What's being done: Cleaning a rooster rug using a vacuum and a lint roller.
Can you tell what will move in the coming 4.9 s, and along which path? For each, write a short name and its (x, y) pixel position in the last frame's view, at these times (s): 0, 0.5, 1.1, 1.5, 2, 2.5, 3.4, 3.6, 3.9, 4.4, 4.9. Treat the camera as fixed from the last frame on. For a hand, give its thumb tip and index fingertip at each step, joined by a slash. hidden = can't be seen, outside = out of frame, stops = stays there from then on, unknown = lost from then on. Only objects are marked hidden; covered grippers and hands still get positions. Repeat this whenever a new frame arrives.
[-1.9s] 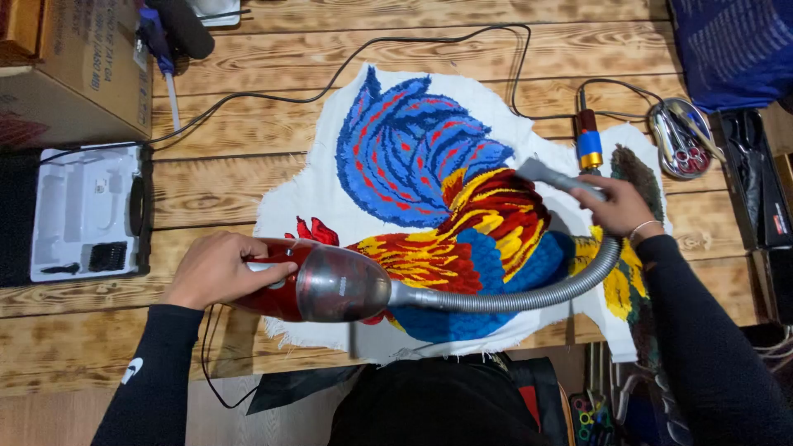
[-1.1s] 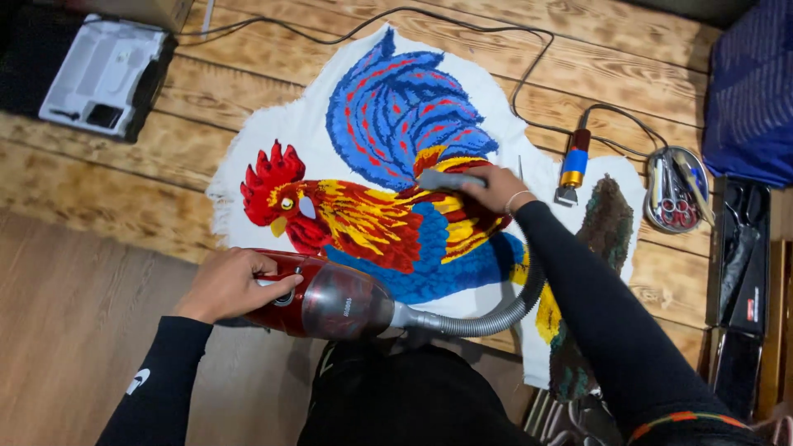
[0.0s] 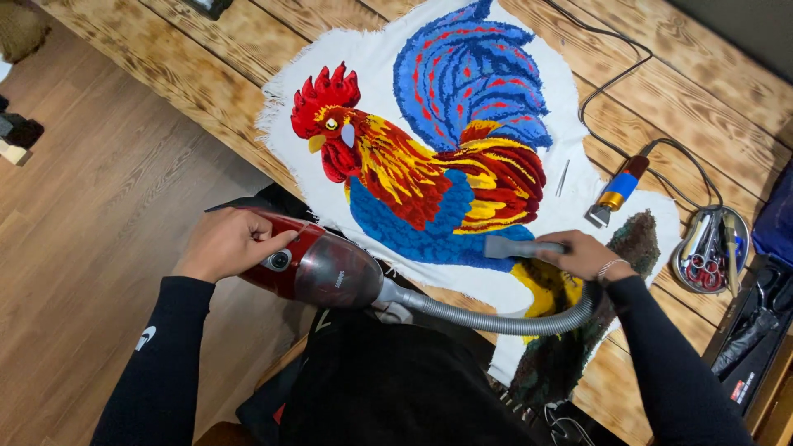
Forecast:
red handheld vacuum with grey hose: (320, 268) (338, 273) (338, 273) (305, 256) (270, 218) (248, 177) (257, 139) (255, 137) (261, 147) (259, 147) (251, 153)
left hand: (289, 236)/(250, 259) (309, 243)/(273, 266) (312, 240)/(275, 262) (275, 215)/(236, 237) (230, 174)/(194, 199) (206, 137)/(167, 159) (220, 77)/(183, 90) (228, 82)/(190, 91) (228, 85)/(189, 93) (236, 88)/(197, 96) (232, 103)/(193, 110)
right hand: (540, 253)/(535, 242) (576, 277)/(570, 262) (538, 227)/(532, 219) (418, 203)/(421, 196) (353, 116)/(365, 120) (330, 76)/(344, 83) (418, 122)/(427, 133) (387, 77)/(396, 95) (420, 126)/(431, 136) (410, 130)/(420, 141) (396, 137)/(400, 140)

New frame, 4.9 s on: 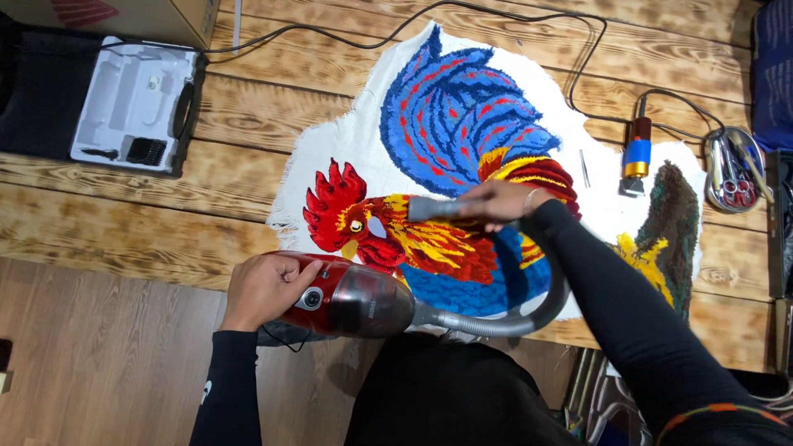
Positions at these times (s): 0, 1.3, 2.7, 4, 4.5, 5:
red handheld vacuum with grey hose: (349, 299) (383, 306) (347, 190) (324, 139) (304, 129) (312, 108)
left hand: (316, 265)/(281, 293) (360, 278)/(326, 299) (313, 171)/(279, 196) (340, 104)/(303, 92) (323, 151)/(275, 114) (391, 110)/(364, 67)
right hand: (469, 206)/(461, 203) (640, 234)/(640, 240) (731, 246)/(718, 243) (680, 87)/(646, 88) (549, 37)/(534, 59) (590, 50)/(579, 58)

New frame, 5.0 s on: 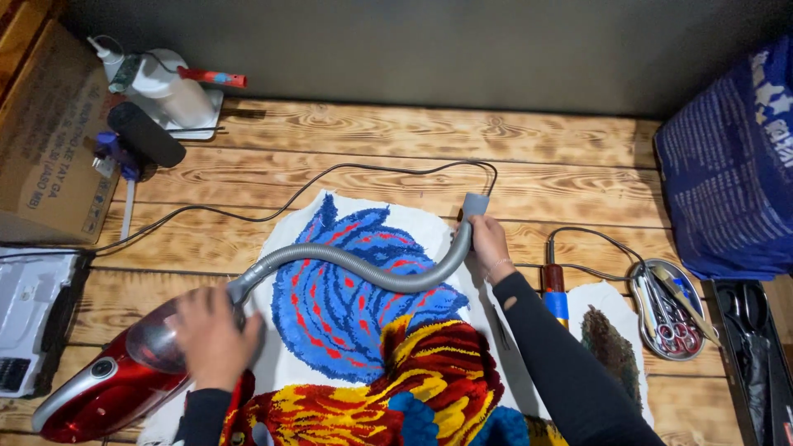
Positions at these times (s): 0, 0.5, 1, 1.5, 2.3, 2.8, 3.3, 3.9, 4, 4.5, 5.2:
red handheld vacuum with grey hose: (143, 353) (173, 341) (188, 348) (190, 339) (190, 338) (186, 335) (187, 336) (193, 322) (198, 316) (248, 299) (149, 361)
corded electric clipper with blue tape: (555, 301) (546, 310) (554, 278) (538, 277) (565, 279) (543, 292) (541, 299) (541, 352) (541, 351) (546, 358) (546, 358)
left hand: (258, 315)/(221, 280) (511, 326)/(498, 307) (515, 328)/(508, 306) (506, 312)/(499, 292) (501, 303)/(480, 293) (486, 290)/(469, 281) (481, 297)/(465, 284) (510, 266)/(509, 248) (514, 257)/(512, 242) (543, 278)/(540, 255) (114, 352)/(73, 358)
right hand: (473, 215)/(465, 221) (547, 305)/(573, 300) (574, 268)/(552, 273) (558, 266)/(539, 276) (567, 267)/(566, 271) (536, 282)/(542, 286) (536, 290)/(542, 290) (532, 345)/(538, 347) (531, 346)/(541, 349) (550, 279)/(538, 306) (481, 245)/(471, 248)

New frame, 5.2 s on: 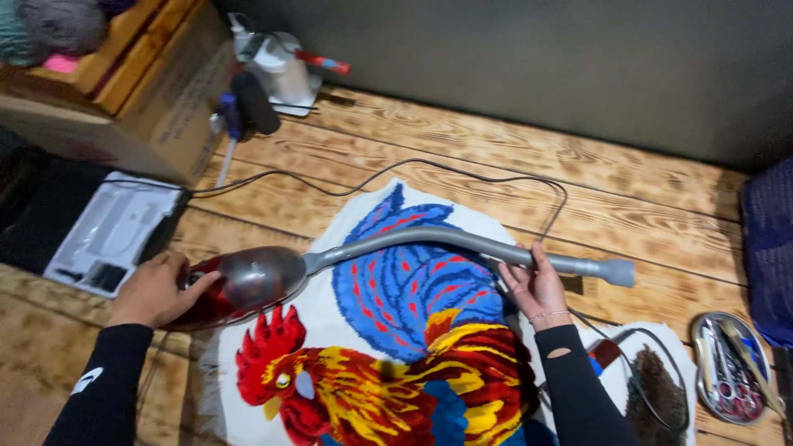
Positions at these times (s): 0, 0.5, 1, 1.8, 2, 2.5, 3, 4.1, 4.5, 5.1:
red handheld vacuum with grey hose: (242, 285) (216, 310) (222, 316) outside outside (21, 378) (55, 357) (31, 369) stops
left hand: (215, 274)/(183, 274) (192, 299)/(181, 318) (211, 342)/(189, 322) outside outside outside/(2, 388) (11, 364)/(32, 352) (10, 374)/(60, 364) (29, 393)/(63, 400) (179, 430)/(184, 431)
right hand: (537, 246)/(526, 249) (522, 273)/(511, 272) (523, 297)/(515, 292) (169, 396)/(139, 336) (26, 336)/(33, 274) (38, 313)/(60, 289) (83, 292)/(88, 272) (117, 274)/(121, 263) (175, 381)/(178, 382) (275, 409)/(272, 407)

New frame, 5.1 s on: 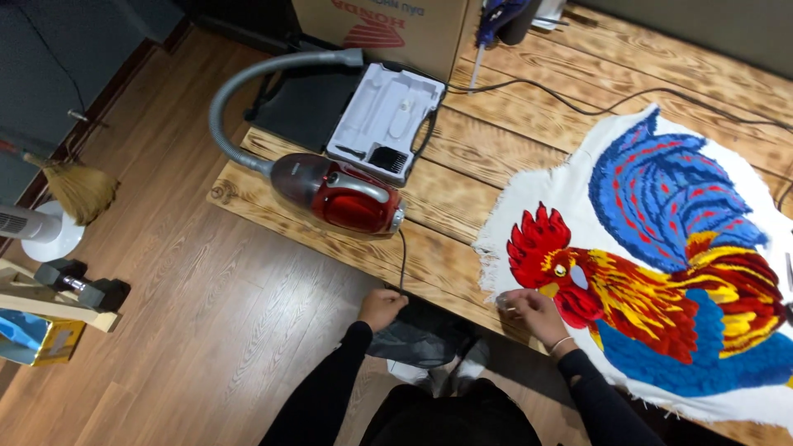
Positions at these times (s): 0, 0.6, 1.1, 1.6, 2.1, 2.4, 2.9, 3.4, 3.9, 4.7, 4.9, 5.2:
tufted rooster rug on white cloth: (675, 273) (675, 273) (675, 273) (664, 338) (662, 326) (651, 314) (649, 293) (638, 304) (644, 299) (670, 265) (665, 265) (651, 276)
left hand: (406, 299)/(400, 303) (356, 272)/(342, 249) (610, 320)/(595, 280) (618, 358)/(606, 301) (565, 205)/(550, 187) (579, 177)/(561, 162) (592, 163)/(581, 160) (594, 157)/(586, 154) (586, 160)/(578, 160) (590, 121)/(579, 117) (597, 133)/(596, 114) (595, 128)/(584, 121)
right hand: (516, 299)/(507, 299) (624, 303)/(614, 302) outside (726, 400)/(765, 382) outside outside (726, 175)/(726, 176) (701, 217)/(683, 212) (724, 214)/(728, 218) outside outside outside

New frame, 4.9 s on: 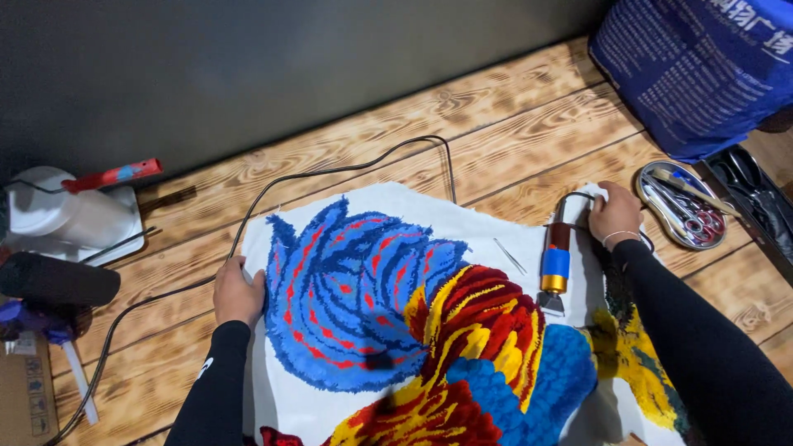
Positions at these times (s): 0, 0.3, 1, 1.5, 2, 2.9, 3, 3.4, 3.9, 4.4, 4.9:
corded electric clipper with blue tape: (555, 263) (555, 263) (555, 263) (543, 255) (528, 213) outside outside outside outside outside outside
left hand: (262, 272)/(242, 256) (260, 262)/(247, 261) (350, 234)/(336, 222) (472, 159)/(466, 163) (304, 194)/(311, 194) outside outside outside outside outside outside
right hand: (597, 197)/(600, 185) (612, 196)/(619, 196) (541, 192)/(535, 183) (564, 255)/(542, 246) (554, 237)/(532, 214) outside outside outside outside outside outside/(118, 428)

